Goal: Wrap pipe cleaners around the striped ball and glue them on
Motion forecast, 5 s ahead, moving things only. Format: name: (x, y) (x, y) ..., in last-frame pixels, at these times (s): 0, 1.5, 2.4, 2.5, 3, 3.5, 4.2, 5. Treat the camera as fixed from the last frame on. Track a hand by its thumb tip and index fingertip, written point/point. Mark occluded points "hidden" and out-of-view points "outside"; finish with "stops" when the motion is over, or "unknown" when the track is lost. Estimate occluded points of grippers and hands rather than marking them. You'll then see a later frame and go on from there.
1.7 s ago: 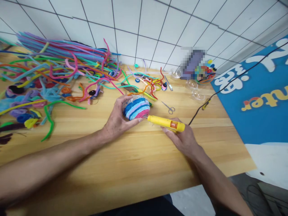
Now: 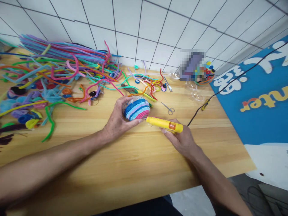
yellow hot glue gun: (166, 125) (167, 124) (168, 123) (169, 123) (169, 122) (170, 121) (168, 121) (192, 103)
right hand: (162, 129)/(162, 129) (163, 128)/(163, 129) (164, 127)/(163, 127) (165, 127)/(164, 127) (165, 126)/(164, 126) (165, 125)/(167, 128) (163, 126)/(163, 127) (189, 103)/(194, 102)

